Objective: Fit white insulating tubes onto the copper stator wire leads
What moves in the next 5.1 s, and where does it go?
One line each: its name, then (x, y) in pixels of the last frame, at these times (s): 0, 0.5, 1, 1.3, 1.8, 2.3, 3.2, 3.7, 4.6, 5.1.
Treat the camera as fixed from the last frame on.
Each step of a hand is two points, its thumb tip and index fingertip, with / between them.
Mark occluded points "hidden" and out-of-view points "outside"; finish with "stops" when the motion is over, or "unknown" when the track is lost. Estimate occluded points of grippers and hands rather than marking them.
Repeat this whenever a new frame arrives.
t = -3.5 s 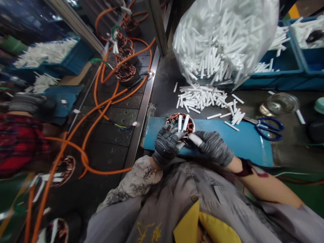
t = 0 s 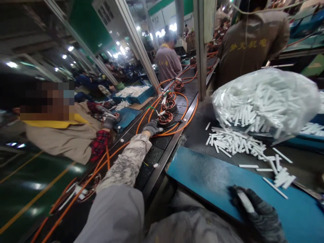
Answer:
copper-wound stator with orange cable: (165, 119) (174, 133) (185, 151) (194, 165) (196, 163) (194, 166) (194, 166) (195, 167) stops
right hand: (240, 200)/(231, 189) (239, 197)/(231, 189) (238, 197)/(231, 189) (234, 185)/(229, 181) (203, 151)/(200, 143) (206, 151)/(205, 151) (198, 157)/(196, 156) (205, 155)/(203, 146) (198, 167)/(192, 159) (194, 162)/(194, 160)

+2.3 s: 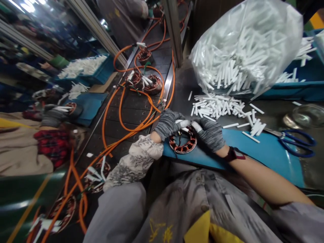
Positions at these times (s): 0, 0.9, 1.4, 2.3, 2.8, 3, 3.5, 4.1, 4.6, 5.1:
copper-wound stator with orange cable: (183, 140) (183, 140) (183, 142) (184, 143) (184, 143) (185, 144) (185, 141) (179, 137) (187, 133) (186, 132)
white insulating tube: hidden hidden hidden hidden hidden hidden (232, 126) (232, 126) (234, 125) (204, 133)
left hand: (187, 122)/(184, 122) (180, 127)/(178, 133) (191, 133)/(182, 133) (181, 132)/(186, 127) (183, 138)/(184, 131) (187, 137)/(188, 124) (174, 138)/(176, 122) (176, 152)/(175, 131) (188, 147)/(191, 127) (192, 145)/(191, 125)
right hand: (192, 123)/(190, 123) (185, 131)/(183, 130) (191, 128)/(188, 119) (186, 141)/(179, 134) (182, 136)/(182, 135) (190, 136)/(188, 131) (190, 151)/(188, 147) (176, 136)/(179, 138) (214, 134)/(215, 129) (212, 133)/(208, 129)

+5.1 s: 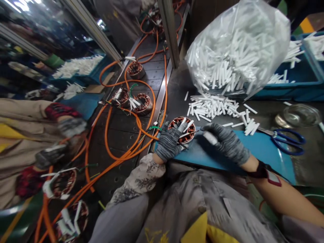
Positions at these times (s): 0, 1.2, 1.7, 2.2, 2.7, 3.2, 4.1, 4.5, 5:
copper-wound stator with orange cable: (182, 131) (171, 136) hidden (88, 147) (19, 161) stops
copper-wound stator with orange cable: (141, 103) (141, 103) (141, 103) (141, 103) (129, 109) (127, 115) (124, 117) (123, 119) (176, 130)
left hand: (188, 144)/(187, 124) (187, 145)/(189, 124) (161, 145)/(154, 125) (108, 147)/(93, 140) (143, 119)/(137, 110) (145, 118)/(135, 113) (144, 122)/(136, 112) (139, 119)/(133, 111) (185, 150)/(189, 134)
right hand: (207, 132)/(204, 128) (182, 134)/(185, 137) (211, 156)/(203, 153) (206, 155)/(200, 153) (210, 154)/(202, 153) (213, 155)/(204, 155) (214, 155)/(204, 155) (215, 155)/(203, 153) (212, 155)/(204, 152)

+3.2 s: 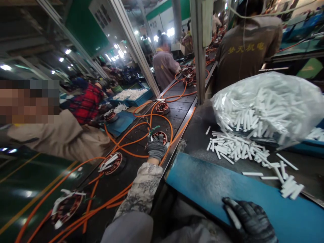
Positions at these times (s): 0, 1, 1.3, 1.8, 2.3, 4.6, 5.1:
copper-wound stator with orange cable: (158, 140) (155, 142) (157, 144) (200, 169) (200, 173) (214, 186) (214, 188)
left hand: (167, 142)/(160, 136) (165, 145)/(161, 135) (163, 143)/(159, 134) (203, 190)/(210, 173) (170, 153)/(176, 146) unknown
right hand: (237, 208)/(224, 204) (238, 210)/(224, 204) (240, 209)/(224, 201) (236, 208)/(225, 200) (200, 192)/(198, 175) (218, 188)/(216, 181) (241, 206)/(232, 194)

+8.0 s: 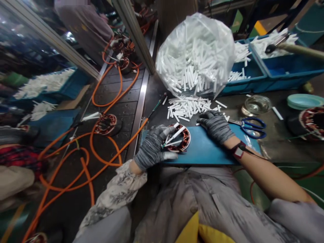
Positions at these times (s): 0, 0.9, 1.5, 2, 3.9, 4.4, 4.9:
copper-wound stator with orange cable: hidden (174, 137) (174, 136) (175, 136) (60, 195) (58, 204) (58, 204)
copper-wound stator with orange cable: (106, 125) (106, 125) (106, 125) (106, 125) (106, 125) (78, 157) (150, 145)
white insulating tube: (199, 124) (207, 119) (186, 144) (193, 147) (84, 174) hidden hidden
right hand: (200, 122)/(199, 121) (205, 122)/(204, 119) (195, 147)/(188, 146) (190, 149)/(190, 150) unknown

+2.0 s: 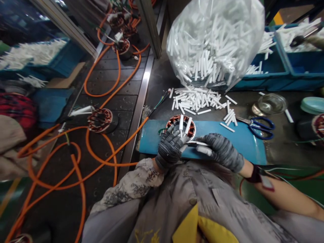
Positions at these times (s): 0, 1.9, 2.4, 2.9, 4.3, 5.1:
copper-wound stator with orange cable: (181, 130) (54, 183) (52, 193) stops
copper-wound stator with orange cable: (101, 121) (101, 121) (77, 143) (157, 137) (191, 138) (187, 138)
white insulating tube: (198, 143) (78, 162) hidden hidden hidden hidden
left hand: (186, 143)/(190, 140) (85, 165)/(69, 167) (114, 134)/(98, 131) (164, 148)/(159, 136) (180, 131)/(173, 134) (187, 130)/(178, 129)

